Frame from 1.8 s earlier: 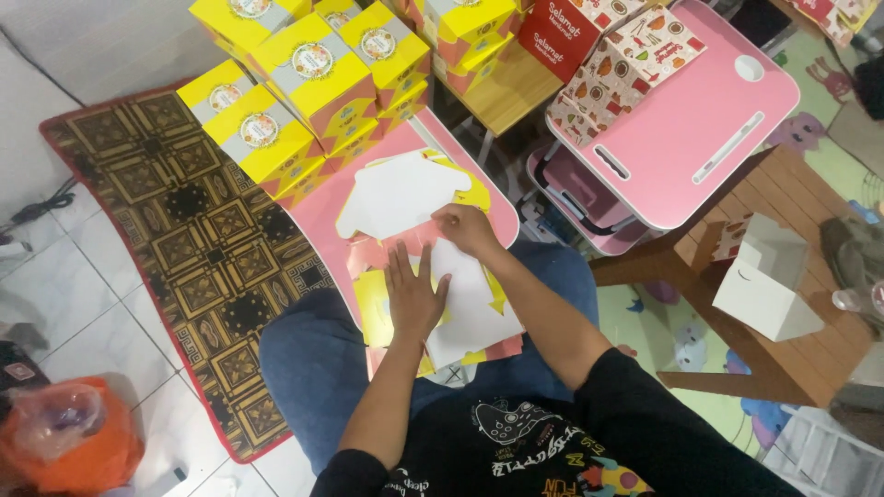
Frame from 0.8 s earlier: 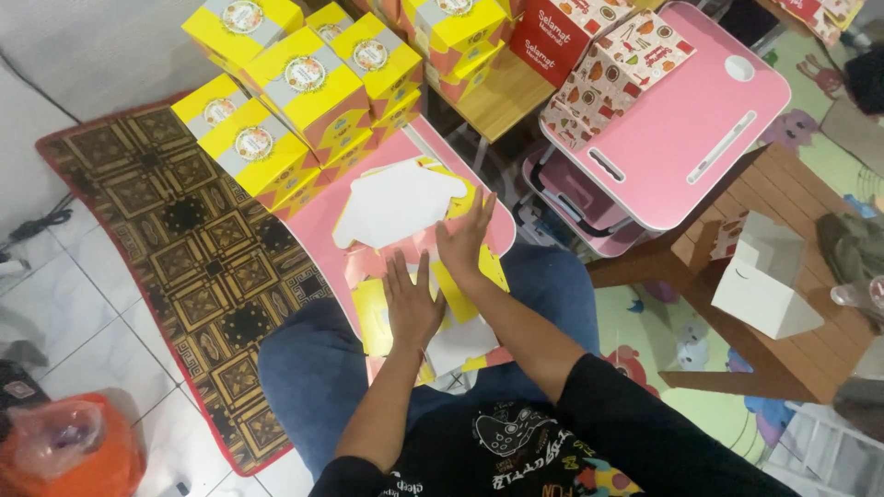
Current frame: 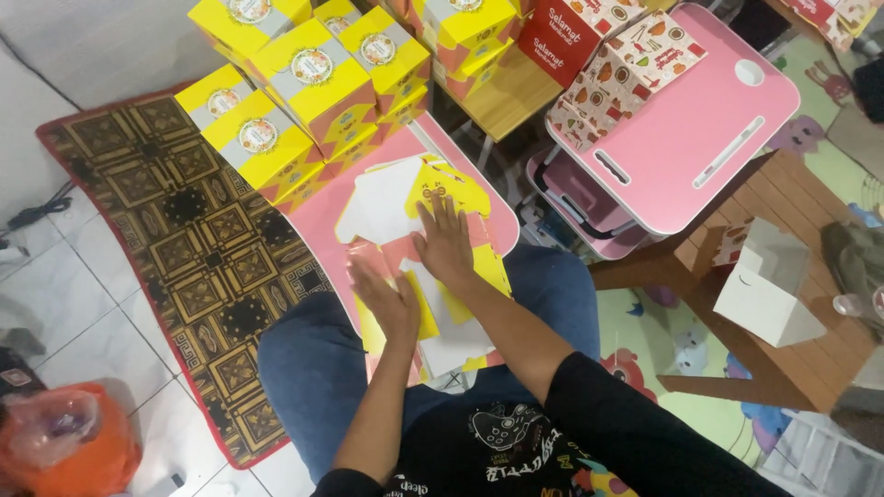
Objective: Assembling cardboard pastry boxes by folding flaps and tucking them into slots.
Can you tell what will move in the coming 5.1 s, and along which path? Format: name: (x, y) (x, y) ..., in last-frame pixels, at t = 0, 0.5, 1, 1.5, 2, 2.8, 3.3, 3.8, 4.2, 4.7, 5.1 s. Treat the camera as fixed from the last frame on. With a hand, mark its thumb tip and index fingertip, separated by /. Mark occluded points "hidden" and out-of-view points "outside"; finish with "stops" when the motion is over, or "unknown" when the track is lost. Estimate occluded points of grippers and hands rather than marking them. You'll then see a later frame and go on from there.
left hand: (397, 270)/(361, 256) (412, 227)/(394, 207) (420, 232)/(417, 213) (420, 234)/(414, 210) (420, 234)/(415, 211) (365, 249)/(366, 258) (376, 267)/(369, 267) (409, 293)/(393, 264) (424, 271)/(420, 271) (431, 273)/(437, 269) (434, 275)/(443, 270)
right hand: (414, 231)/(419, 202) (413, 229)/(415, 199) (422, 211)/(416, 207) (418, 189)/(386, 161) (424, 200)/(387, 180) (457, 332)/(452, 301) (449, 323)/(442, 315) (484, 316)/(498, 273) (481, 294)/(479, 291) (468, 270)/(466, 268) (468, 273)/(468, 272)

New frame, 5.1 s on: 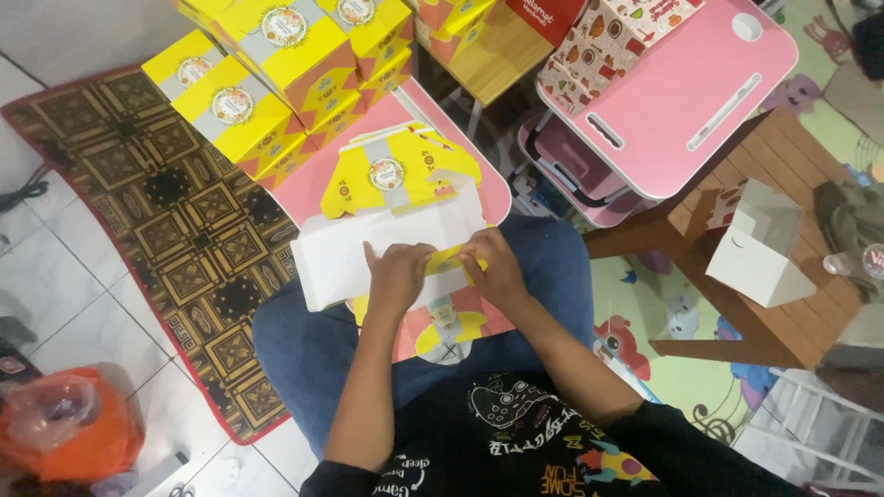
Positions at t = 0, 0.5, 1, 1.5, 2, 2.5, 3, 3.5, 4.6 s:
yellow and pink cardboard pastry box: (394, 240) (391, 235) (394, 241) (391, 247) (393, 250) (390, 246) (382, 237) (400, 205) (430, 211)
left hand: (425, 259)/(434, 253) (433, 264)/(442, 262) (414, 241)/(416, 231) (414, 216)/(425, 220) (415, 241)/(418, 231) (423, 244)/(429, 228) (435, 249)/(437, 230) (419, 261)/(429, 258) (412, 263)/(417, 251)
right hand: (459, 255)/(460, 254) (452, 264)/(447, 263) (467, 224)/(467, 212) (457, 205)/(450, 197) (472, 231)/(462, 230) (462, 249)/(453, 241) (456, 257)/(444, 240) (451, 275)/(444, 252) (450, 234)/(439, 224)

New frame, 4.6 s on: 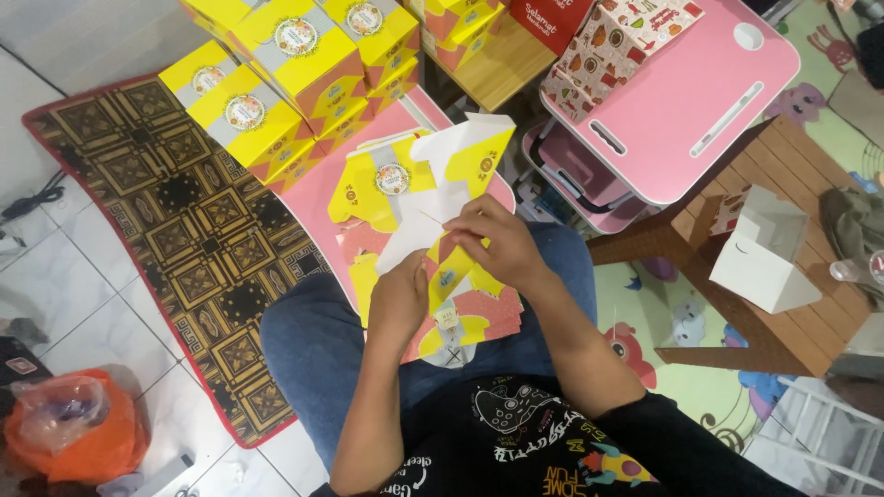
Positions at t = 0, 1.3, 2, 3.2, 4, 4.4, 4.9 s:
yellow and pink cardboard pastry box: (437, 214) (419, 216) (426, 211) (415, 255) stops
left hand: (418, 265)/(423, 253) (426, 269)/(425, 246) (435, 277)/(425, 231) (368, 250)/(400, 258) (383, 252)/(415, 252) (381, 254)/(414, 252) (391, 258)/(420, 258)
right hand: (456, 237)/(445, 227) (445, 255)/(432, 246) (444, 261)/(442, 259) (439, 311)/(426, 305) (455, 266)/(431, 254) (456, 269)/(432, 260) (451, 273)/(434, 260)

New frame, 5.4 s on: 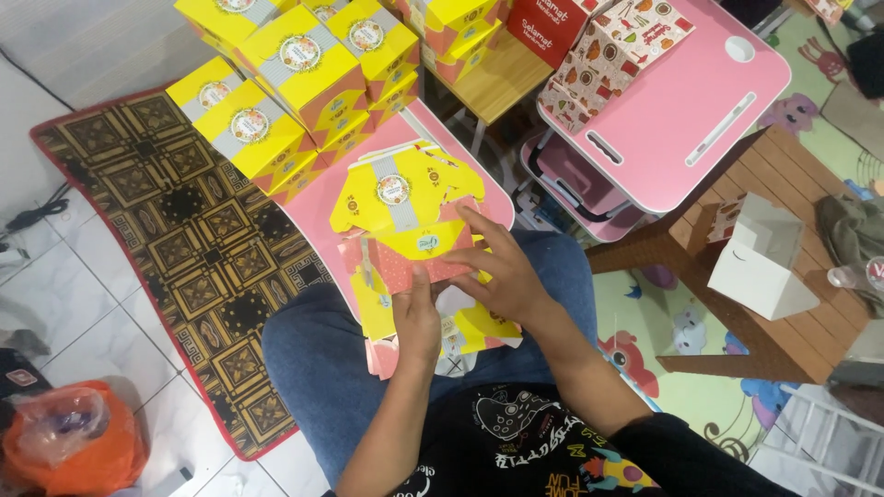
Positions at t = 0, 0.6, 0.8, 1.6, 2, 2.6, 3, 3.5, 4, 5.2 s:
yellow and pink cardboard pastry box: (431, 269) (436, 287) (436, 301) (427, 274) (425, 258) (422, 260) (422, 261) (419, 261) (419, 259) (431, 247)
left hand: (410, 269)/(436, 257) (429, 286)/(433, 253) (379, 303)/(384, 268) (391, 332)/(370, 271) (401, 288)/(358, 249) (394, 272)/(376, 252) (374, 269)/(376, 257) (373, 270)/(375, 257) (372, 270)/(374, 260) (417, 312)/(343, 249)
right hand: (450, 273)/(441, 259) (452, 266)/(464, 229) (462, 263)/(469, 244) (475, 285)/(477, 235) (460, 274)/(473, 223) (455, 268)/(465, 222) (454, 269)/(462, 225) (454, 271)/(457, 229) (451, 270)/(456, 233) (487, 261)/(488, 222)

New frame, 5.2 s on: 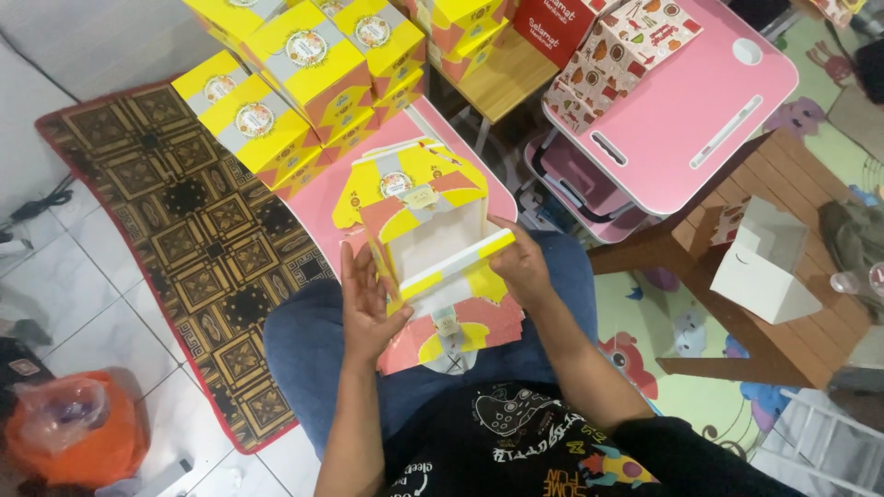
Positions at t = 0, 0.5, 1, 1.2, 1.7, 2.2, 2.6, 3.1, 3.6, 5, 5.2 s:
yellow and pink cardboard pastry box: (435, 244) (420, 272) (420, 264) (419, 257) (429, 252) (435, 249) (439, 249) (435, 249) (429, 255) (444, 278) (444, 277)
left hand: (420, 308)/(347, 244) (382, 308)/(382, 267) (416, 336)/(376, 270) (389, 326)/(376, 257) (391, 324)/(370, 247) (405, 305)/(366, 242) (410, 297)/(371, 244) (406, 299)/(370, 245) (389, 293)/(363, 245) (416, 300)/(398, 253) (419, 295)/(402, 255)
right hand: (490, 259)/(493, 220) (467, 307)/(470, 263) (471, 290)/(482, 225) (472, 281)/(484, 219) (501, 267)/(485, 207) (507, 262)/(486, 203) (510, 259)/(488, 203) (503, 262)/(486, 205) (488, 266)/(481, 210) (500, 262)/(480, 231) (496, 261)/(480, 232)

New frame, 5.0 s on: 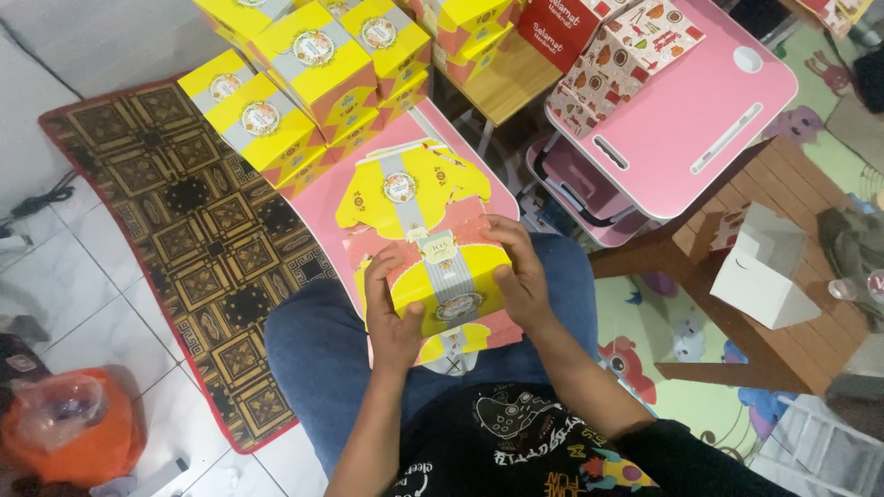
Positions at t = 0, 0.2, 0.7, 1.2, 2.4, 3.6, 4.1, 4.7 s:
yellow and pink cardboard pastry box: (446, 280) (447, 279) (445, 284) (437, 290) (452, 195) (420, 44) (398, 26) (395, 28)
left hand: (419, 301)/(401, 255) (421, 296)/(405, 257) (418, 288)/(406, 263) (368, 294)/(377, 253) (422, 262)/(395, 242) (449, 261)/(423, 235) stops
right hand: (502, 264)/(483, 233) (499, 263)/(483, 235) (494, 261)/(483, 240) (472, 270)/(474, 227) (477, 231)/(486, 214) (463, 71)/(471, 65) (445, 35)/(459, 43) (445, 42)/(440, 55)

